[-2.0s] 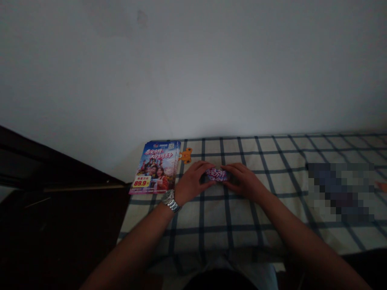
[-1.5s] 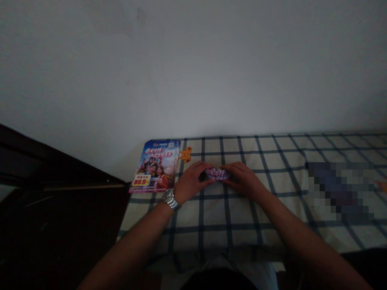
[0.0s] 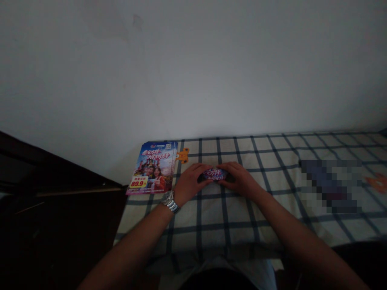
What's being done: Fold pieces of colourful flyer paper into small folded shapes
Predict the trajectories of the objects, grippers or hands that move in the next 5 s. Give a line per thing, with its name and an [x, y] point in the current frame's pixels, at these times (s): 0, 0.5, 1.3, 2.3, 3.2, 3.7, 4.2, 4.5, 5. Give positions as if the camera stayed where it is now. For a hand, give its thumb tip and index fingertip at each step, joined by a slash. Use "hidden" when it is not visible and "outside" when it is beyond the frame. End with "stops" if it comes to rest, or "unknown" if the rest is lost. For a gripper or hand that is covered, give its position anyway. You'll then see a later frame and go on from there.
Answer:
small folded pink and blue paper shape: [215, 174] [215, 173] [231, 157] [260, 146] stops
left hand: [213, 181]/[213, 169] [212, 181]/[212, 169] [207, 173]/[208, 159] [208, 177]/[211, 169] [208, 177]/[211, 170] [208, 178]/[210, 171] [207, 178]/[210, 169] [192, 182]/[196, 172] [155, 194]/[159, 181]
right hand: [220, 181]/[216, 167] [220, 182]/[217, 169] [236, 162]/[236, 155] [261, 151]/[265, 146] [265, 147]/[269, 142] [232, 169]/[228, 164] [229, 172]/[225, 168] stops

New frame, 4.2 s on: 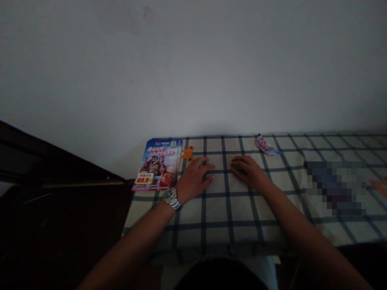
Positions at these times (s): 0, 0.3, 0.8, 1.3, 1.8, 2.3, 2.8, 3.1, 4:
colourful flyer with white and red back: [158, 164] [158, 164] [158, 164] [158, 164] [159, 165] [158, 163] [176, 166] [210, 169] [215, 170]
left hand: [212, 176]/[215, 167] [197, 180]/[202, 170] [161, 191]/[165, 178] [160, 191]/[163, 179] [158, 193]/[160, 183] [156, 184]/[158, 181] [180, 185]/[182, 183] [214, 190]/[216, 188] [214, 181]/[215, 167]
right hand: [234, 171]/[230, 166] [234, 170]/[231, 166] [235, 170]/[231, 166] [235, 170]/[231, 166] [235, 169]/[232, 166] [235, 169]/[232, 165] [235, 169]/[232, 165] [237, 166]/[233, 162] [228, 195]/[220, 177]

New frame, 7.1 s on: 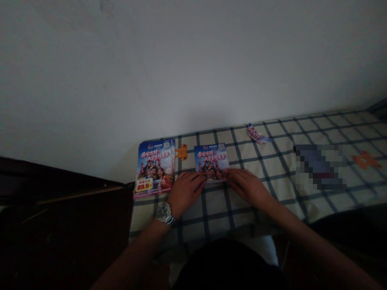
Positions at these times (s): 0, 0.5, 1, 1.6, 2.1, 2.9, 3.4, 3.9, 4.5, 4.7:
left hand: [205, 183]/[207, 180] [205, 172]/[206, 169] [205, 161]/[207, 157] [206, 160]/[207, 155] [206, 164]/[208, 156] [204, 165]/[206, 156] [204, 164]/[206, 157] [204, 165]/[207, 158] [202, 164]/[203, 158] [202, 163]/[203, 159]
right hand: [230, 183]/[225, 180] [228, 172]/[226, 171] [226, 160]/[225, 161] [221, 157]/[221, 154] [221, 161]/[220, 159] [222, 163]/[221, 160] [222, 161]/[220, 155] [224, 160]/[223, 155] stops

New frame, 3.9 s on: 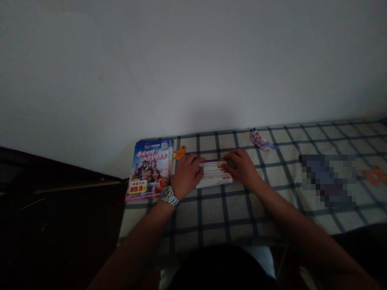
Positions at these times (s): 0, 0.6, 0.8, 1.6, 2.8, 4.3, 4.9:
left hand: [202, 168]/[206, 161] [201, 167]/[202, 161] [200, 166]/[202, 162] [201, 166]/[201, 162] [201, 166]/[201, 162] [211, 182]/[216, 169] [212, 182]/[215, 169]
right hand: [224, 164]/[224, 159] [225, 164]/[224, 159] [225, 164]/[224, 159] [225, 163]/[226, 160] [225, 163]/[226, 160] [220, 177]/[215, 167] [215, 182]/[213, 168]

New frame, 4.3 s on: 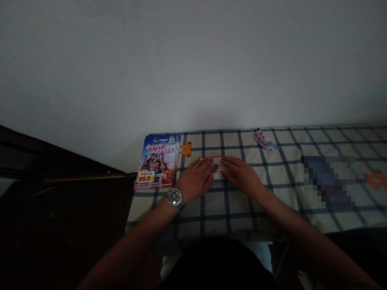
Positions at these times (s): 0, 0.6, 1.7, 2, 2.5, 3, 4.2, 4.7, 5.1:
right hand: [223, 172]/[219, 163] [218, 177]/[217, 164] [217, 180]/[216, 164] [220, 180]/[217, 164] [223, 180]/[219, 164] [225, 180]/[219, 164] [224, 181]/[218, 172] stops

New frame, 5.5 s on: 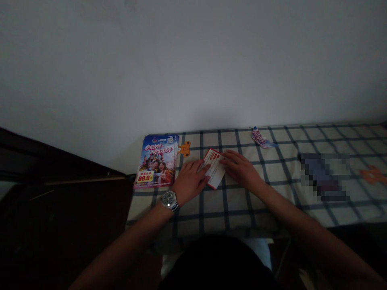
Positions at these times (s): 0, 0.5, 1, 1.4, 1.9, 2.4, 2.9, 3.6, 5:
left hand: [208, 178]/[211, 166] [213, 176]/[211, 165] [214, 179]/[220, 167] [215, 179]/[222, 167] [214, 179]/[223, 168] [215, 179]/[223, 168] [215, 178]/[223, 167] [215, 179]/[223, 167] [217, 177]/[221, 163]
right hand: [227, 168]/[219, 162] [226, 172]/[221, 168] [227, 170]/[222, 168] [228, 165]/[226, 164] [227, 162]/[226, 162] [226, 151]/[225, 152] [227, 150]/[226, 150] [228, 166]/[227, 166] [229, 180]/[224, 170]

